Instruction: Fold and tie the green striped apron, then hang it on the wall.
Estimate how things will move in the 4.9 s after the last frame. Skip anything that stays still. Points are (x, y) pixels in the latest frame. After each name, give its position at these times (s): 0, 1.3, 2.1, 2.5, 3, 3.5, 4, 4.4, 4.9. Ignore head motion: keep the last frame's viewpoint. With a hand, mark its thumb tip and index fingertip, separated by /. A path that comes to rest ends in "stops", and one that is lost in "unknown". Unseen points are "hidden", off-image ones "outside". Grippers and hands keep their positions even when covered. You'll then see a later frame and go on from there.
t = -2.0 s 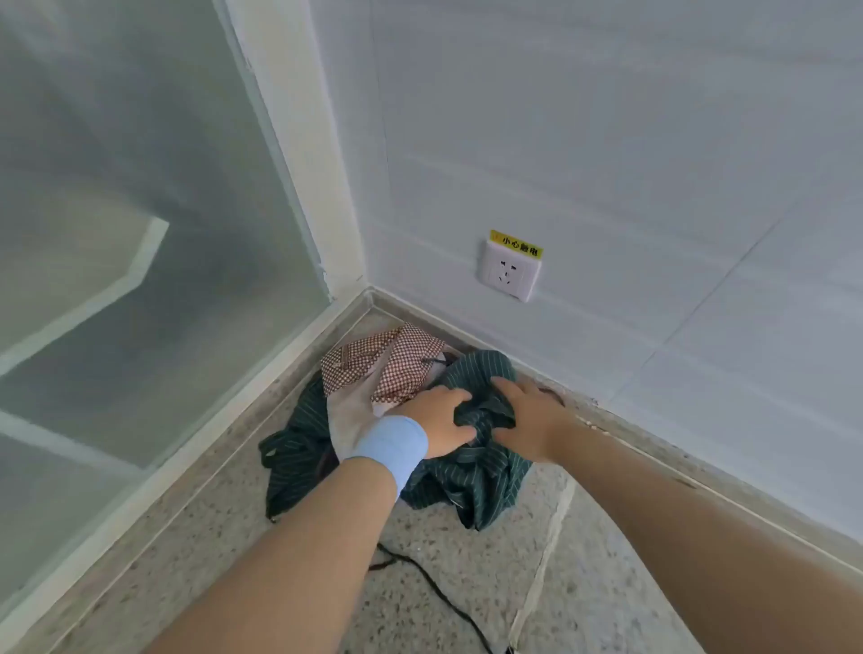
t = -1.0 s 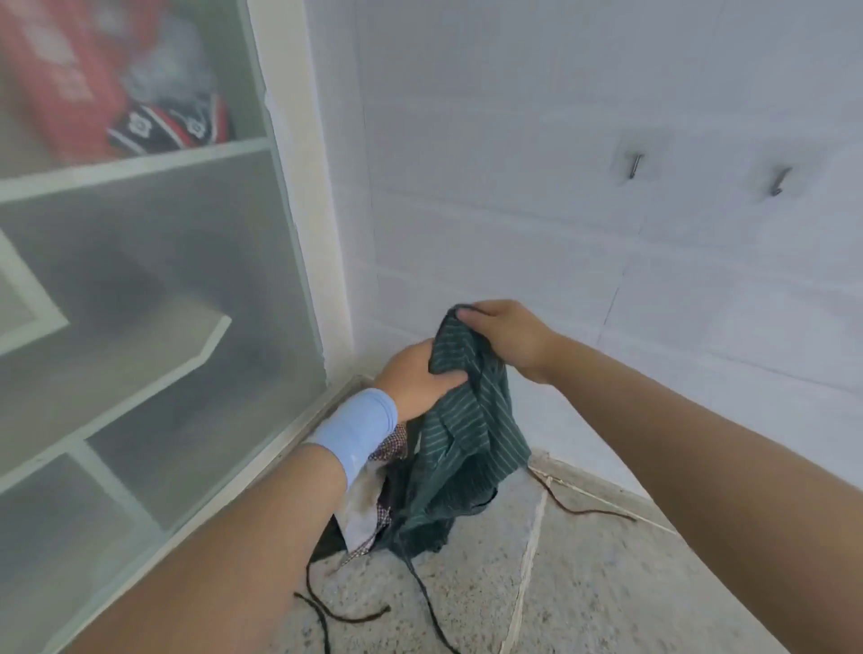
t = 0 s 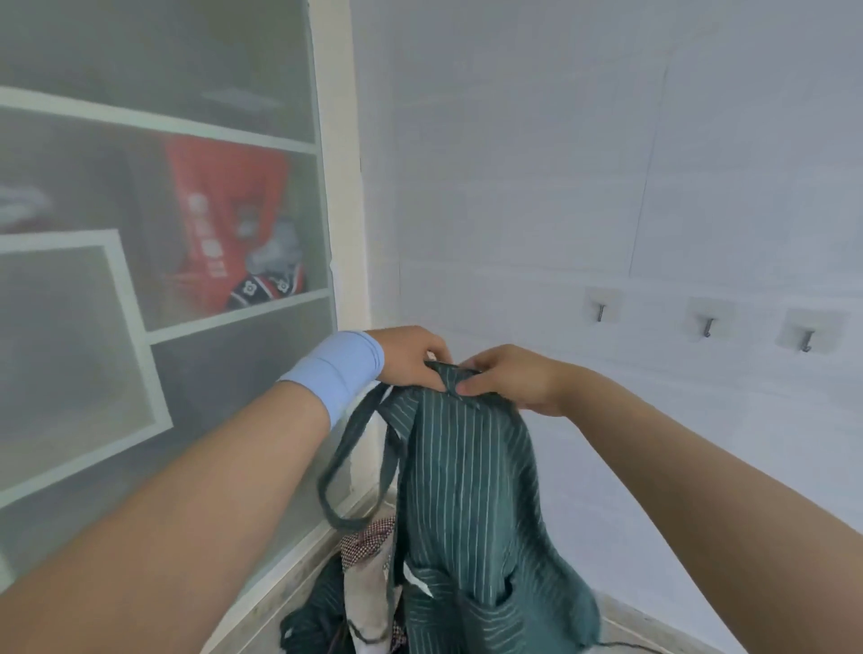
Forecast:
green striped apron: (469, 519) (449, 543) (445, 601) (445, 616) outside outside outside outside outside
left hand: (444, 384)/(444, 371) (392, 407)/(408, 387) (389, 434)/(390, 438) (398, 477)/(402, 465) (402, 600)/(408, 567) (338, 653)/outside (305, 593)/(301, 574) (398, 607)/(406, 590) (410, 522)/(410, 524)
right hand: (459, 390)/(454, 387) (534, 390)/(518, 387) (518, 439)/(511, 442) (495, 477)/(484, 475) (439, 651)/(431, 605) outside outside outside (465, 562)/(456, 552)

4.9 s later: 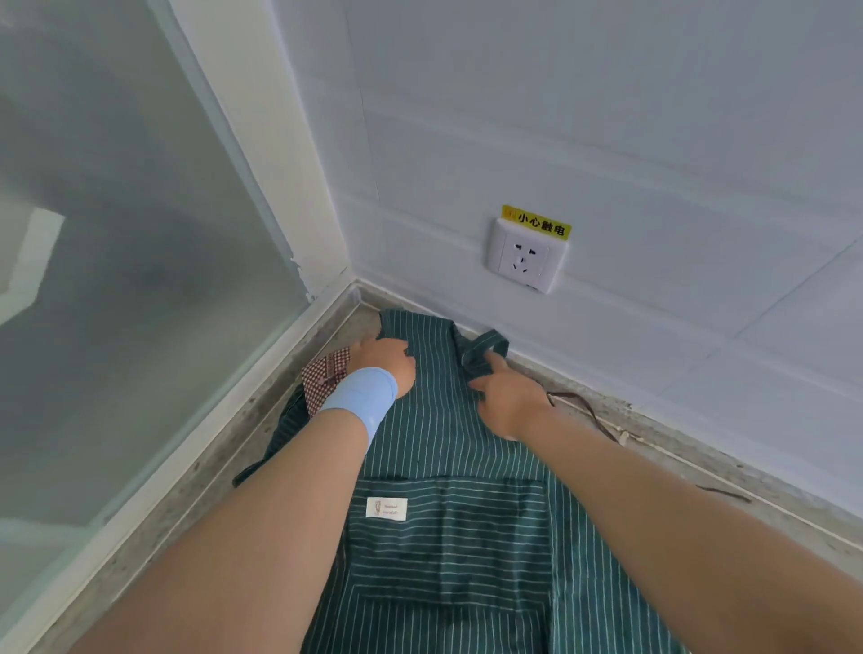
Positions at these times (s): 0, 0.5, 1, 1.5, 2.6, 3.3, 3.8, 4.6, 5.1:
green striped apron: (458, 519) (457, 533) (466, 615) (463, 603) (448, 548) (473, 572) (507, 612) (489, 635) outside
left hand: (401, 353)/(401, 350) (405, 362)/(407, 344) (338, 530)/(390, 523) (387, 475)/(398, 443) (374, 414)/(402, 377) (495, 631)/(497, 575) outside outside outside
right hand: (485, 400)/(470, 382) (498, 395)/(496, 373) (571, 554)/(534, 542) (488, 485)/(496, 474) (508, 432)/(502, 379) (570, 619)/(586, 560) outside outside outside

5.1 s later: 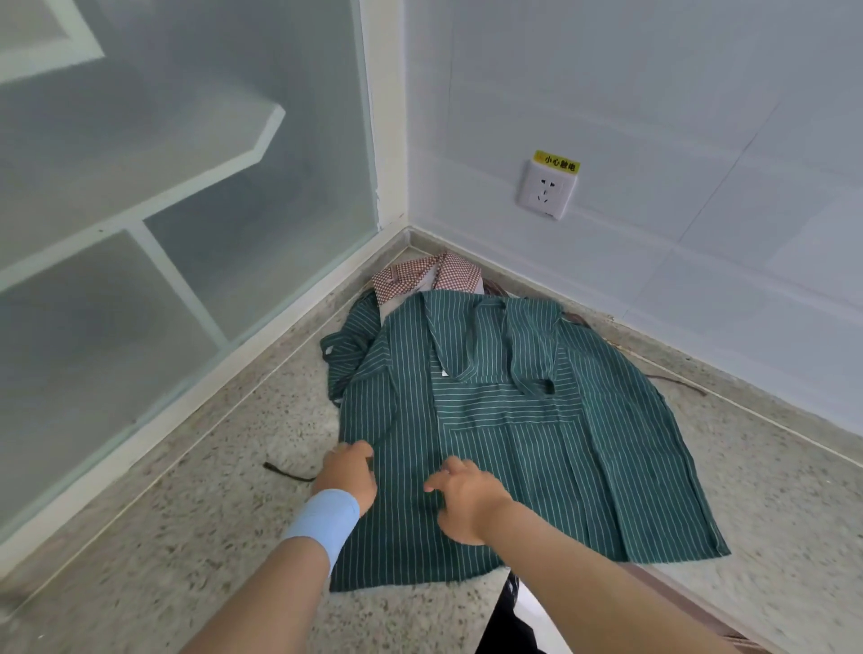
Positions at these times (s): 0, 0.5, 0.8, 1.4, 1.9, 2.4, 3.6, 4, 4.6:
green striped apron: (499, 438) (520, 435) (551, 427) (559, 422) (549, 400) (551, 408) (543, 377) (537, 384) (557, 422)
left hand: (366, 467)/(367, 452) (402, 455)/(400, 458) (512, 450)/(510, 437) (486, 336)/(491, 318) (463, 362)/(490, 310) (497, 335)/(503, 338) (507, 270)/(503, 265) (477, 308)/(465, 303) (501, 402)/(507, 400)
right hand: (449, 511)/(429, 485) (432, 435)/(427, 441) (493, 401)/(494, 413) (552, 364)/(546, 344) (510, 351)/(519, 351) (569, 375)/(556, 371) (504, 280)/(504, 279) (516, 320)/(523, 317) (546, 406)/(546, 397)

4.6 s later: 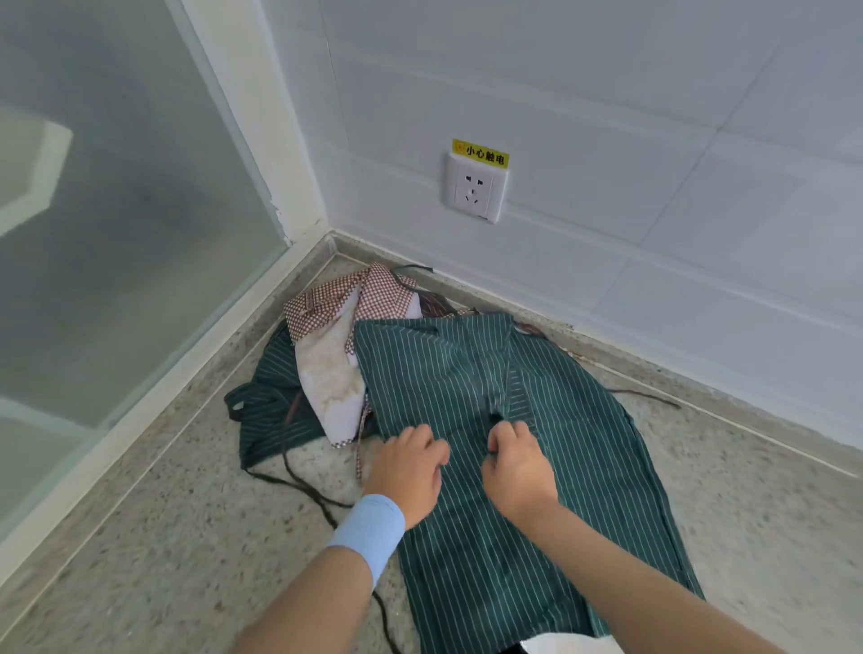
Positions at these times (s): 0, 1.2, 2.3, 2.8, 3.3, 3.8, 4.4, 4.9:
green striped apron: (506, 479) (495, 499) (499, 489) (462, 507) (458, 491) (457, 500) (462, 480) (448, 477)
left hand: (439, 462)/(447, 457) (389, 639)/(377, 581) (572, 521)/(562, 511) (416, 544)/(425, 549) (448, 502)/(443, 510) (460, 433)/(454, 437) (449, 376)/(461, 383) (296, 381)/(298, 365)
right hand: (494, 456)/(493, 446) (497, 591)/(509, 547) (622, 558)/(624, 557) (460, 548)/(451, 533) (495, 505)/(477, 472) (512, 424)/(506, 396) (449, 400)/(448, 412) (451, 402)/(419, 384)

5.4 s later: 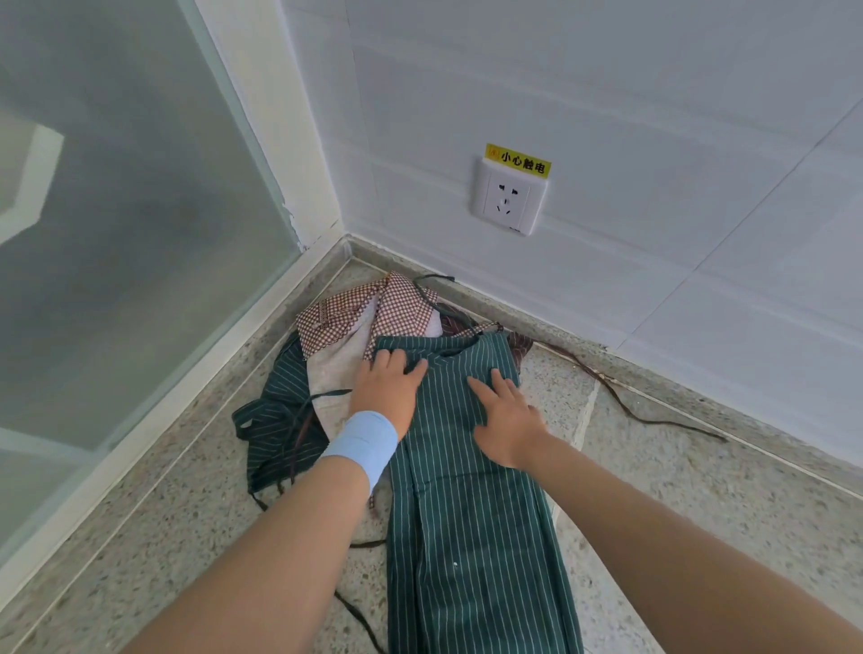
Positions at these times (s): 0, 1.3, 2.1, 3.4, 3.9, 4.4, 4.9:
green striped apron: (468, 496) (468, 544) (473, 567) (473, 472) (466, 450) (460, 445) (479, 546)
left hand: (393, 397)/(421, 353) outside/(469, 630) outside/(488, 625) (421, 416)/(411, 408) (463, 456)/(447, 405) (473, 521)/(460, 471) (436, 563)/(423, 557)
right hand: (482, 429)/(472, 375) outside/(498, 620) (565, 640)/(546, 642) (510, 414)/(510, 413) (494, 424)/(488, 384) (504, 542)/(486, 467) (535, 551)/(552, 562)

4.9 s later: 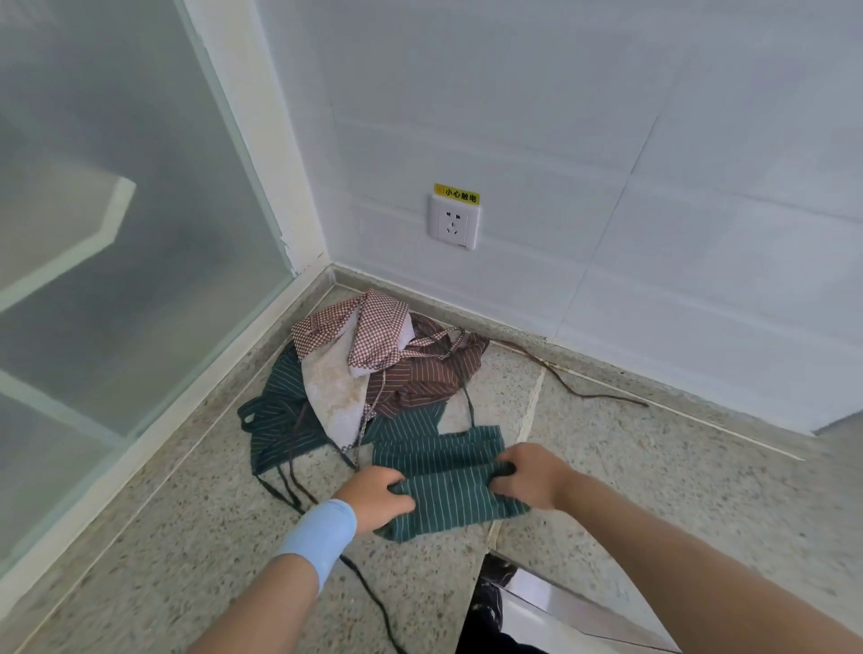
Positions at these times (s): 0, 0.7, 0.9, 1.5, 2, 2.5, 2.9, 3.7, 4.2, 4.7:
green striped apron: (448, 485) (450, 461) (446, 463) (440, 472) (435, 459) (435, 462) (424, 462) (424, 446) (427, 437) (436, 430)
left hand: (413, 501)/(403, 501) (445, 459)/(445, 429) (446, 467)/(446, 433) (433, 495)/(433, 464) (420, 487)/(410, 466) (417, 481)/(393, 493) (416, 480)/(428, 462) (401, 450)/(398, 438) (419, 461)/(420, 424) (424, 452)/(436, 438)
right hand: (491, 484)/(505, 491) (477, 433)/(487, 416) (455, 458)/(449, 422) (470, 474)/(452, 442) (475, 455)/(484, 466) (473, 466)/(485, 462) (481, 457)/(462, 434) (453, 423)/(458, 417) (454, 442)/(452, 427) (464, 416)/(453, 410)

